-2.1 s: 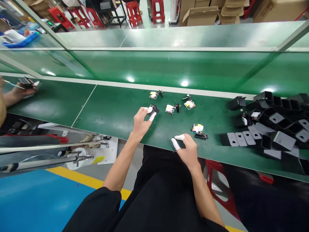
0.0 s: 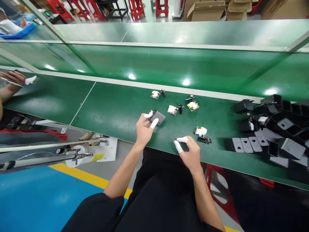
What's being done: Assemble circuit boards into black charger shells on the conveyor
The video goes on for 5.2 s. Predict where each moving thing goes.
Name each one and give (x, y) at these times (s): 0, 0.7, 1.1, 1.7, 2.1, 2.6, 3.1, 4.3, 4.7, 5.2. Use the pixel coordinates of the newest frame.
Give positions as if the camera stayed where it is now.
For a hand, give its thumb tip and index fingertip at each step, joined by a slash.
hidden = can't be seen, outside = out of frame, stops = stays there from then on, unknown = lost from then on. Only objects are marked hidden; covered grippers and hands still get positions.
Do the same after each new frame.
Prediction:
black charger shell with board and plug cap: (157, 118) (159, 125) (158, 126) (159, 130) (161, 133) (155, 150) (149, 149) (62, 102) (69, 104) (69, 104)
circuit board with black plug cap: (155, 95) (155, 95) (155, 95) (155, 95) (155, 95) (155, 95) (155, 95) (155, 95) (155, 93) (179, 144)
left hand: (158, 119)/(152, 118) (153, 124)/(158, 117) (153, 125)/(158, 118) (154, 126)/(161, 125) (160, 129)/(159, 127) (161, 153)/(155, 137) (157, 153)/(152, 143) (86, 100)/(68, 101) (158, 100)/(156, 90) (175, 145)/(173, 136)
right hand: (177, 141)/(177, 141) (176, 141)/(177, 140) (176, 141)/(176, 140) (176, 141)/(176, 141) (177, 142)/(177, 141) (168, 149)/(167, 144) (165, 140)/(165, 138) (165, 130)/(165, 127) (167, 129)/(166, 128) (177, 147)/(175, 134)

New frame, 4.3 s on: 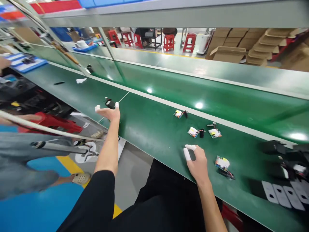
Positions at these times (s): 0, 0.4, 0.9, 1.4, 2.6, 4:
black charger shell with board and plug cap: (111, 104) (116, 107) stops
circuit board with black plug cap: (179, 114) (179, 113) (204, 171) outside (192, 163) (201, 179)
black charger shell: (265, 190) (265, 190) (265, 190) (262, 186) (180, 161) (168, 168)
left hand: (121, 106)/(109, 104) (181, 120)/(180, 111) (199, 171)/(198, 160) (269, 204)/(269, 187) (179, 167)/(179, 154) (180, 171)/(167, 164)
right hand: (186, 151)/(185, 148) (188, 150)/(187, 149) (203, 174)/(199, 158) outside (185, 170)/(192, 163) (193, 190)/(203, 172)

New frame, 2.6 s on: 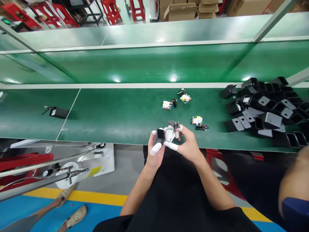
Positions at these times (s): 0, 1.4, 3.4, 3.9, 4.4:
circuit board with black plug cap: (169, 133) (177, 143) hidden hidden (195, 142)
black charger shell: (160, 137) (149, 149) hidden hidden (164, 129)
left hand: (159, 143)/(158, 131) (161, 146)/(147, 145) unknown
right hand: (166, 142)/(170, 134) (175, 155)/(180, 137) unknown

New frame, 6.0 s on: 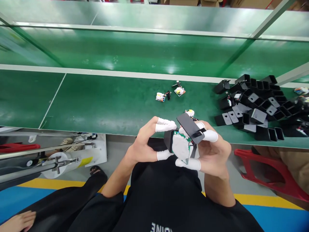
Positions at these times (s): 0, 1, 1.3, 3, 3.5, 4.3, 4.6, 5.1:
circuit board with black plug cap: (182, 146) (176, 141) (175, 137) hidden hidden hidden hidden hidden
black charger shell: (170, 140) (170, 138) (175, 137) (158, 143) (165, 130) (159, 126) (161, 128) (163, 131)
left hand: (172, 150)/(173, 128) (175, 154)/(173, 125) (178, 155)/(173, 126) (156, 169)/(155, 137) (156, 154)/(157, 125) (155, 133)/(151, 124) (156, 132)/(153, 126) (161, 134)/(153, 131)
right hand: (176, 161)/(190, 140) (173, 151)/(178, 130) (170, 145)/(178, 123) unknown

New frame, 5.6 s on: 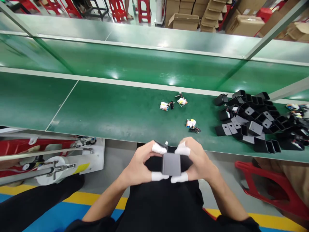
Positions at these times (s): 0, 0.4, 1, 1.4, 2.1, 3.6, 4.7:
black charger shell: (171, 164) (172, 167) (166, 166) (164, 176) (174, 135) (178, 135) (155, 132)
left hand: (168, 175)/(166, 154) (161, 165)/(164, 160) (158, 164)/(162, 157) (152, 170)/(160, 165) (171, 142)/(168, 128) (176, 132)/(164, 129) (160, 143)/(150, 127)
right hand: (171, 173)/(176, 155) (184, 162)/(175, 158) (167, 171)/(170, 157) (171, 174)/(173, 170) (175, 147)/(177, 130) (181, 140)/(182, 134) (154, 148)/(160, 140)

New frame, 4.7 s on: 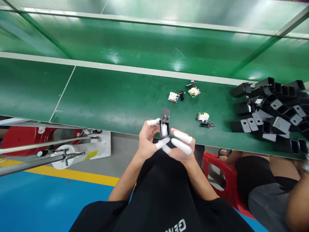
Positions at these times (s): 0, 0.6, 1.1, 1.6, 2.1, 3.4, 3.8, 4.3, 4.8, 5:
circuit board with black plug cap: (165, 130) (167, 127) (156, 119) (163, 128) (169, 139) (170, 140) (169, 139) (164, 127) stops
black charger shell: (164, 130) (166, 128) (155, 120) (163, 128) (159, 141) (161, 144) (160, 143) (162, 128) (160, 131) (160, 131)
left hand: (170, 141)/(158, 123) (168, 130)/(170, 120) (160, 124)/(158, 122) (162, 130)/(161, 123) (165, 142)/(170, 133) (166, 145)/(172, 136) (167, 144)/(169, 135) (162, 131)/(160, 129) (163, 128)/(158, 134) (165, 128)/(159, 132)
right hand: (162, 145)/(170, 139) (171, 132)/(173, 123) (173, 129)/(174, 121) (175, 138)/(177, 136) (168, 146)/(167, 150) (173, 147)/(174, 144) (177, 143)/(179, 139) (167, 132)/(170, 129) (166, 130)/(166, 130) (167, 130)/(167, 131)

